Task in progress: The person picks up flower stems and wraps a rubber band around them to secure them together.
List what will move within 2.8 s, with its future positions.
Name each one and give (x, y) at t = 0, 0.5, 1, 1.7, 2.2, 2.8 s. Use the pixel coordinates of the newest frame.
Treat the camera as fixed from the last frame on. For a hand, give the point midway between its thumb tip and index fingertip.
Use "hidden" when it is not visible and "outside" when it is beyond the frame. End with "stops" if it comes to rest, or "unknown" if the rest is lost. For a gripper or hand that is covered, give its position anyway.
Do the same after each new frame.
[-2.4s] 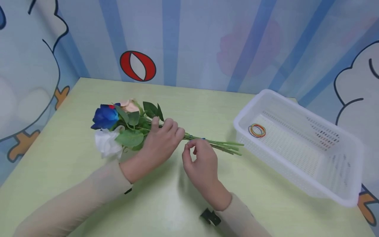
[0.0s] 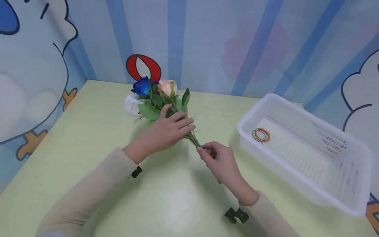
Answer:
bouquet of artificial roses: (169, 109) (183, 107) (180, 109) (187, 110) (180, 110) (191, 112)
left hand: (189, 129) (187, 126) (194, 122) (198, 123) (195, 121) (201, 126)

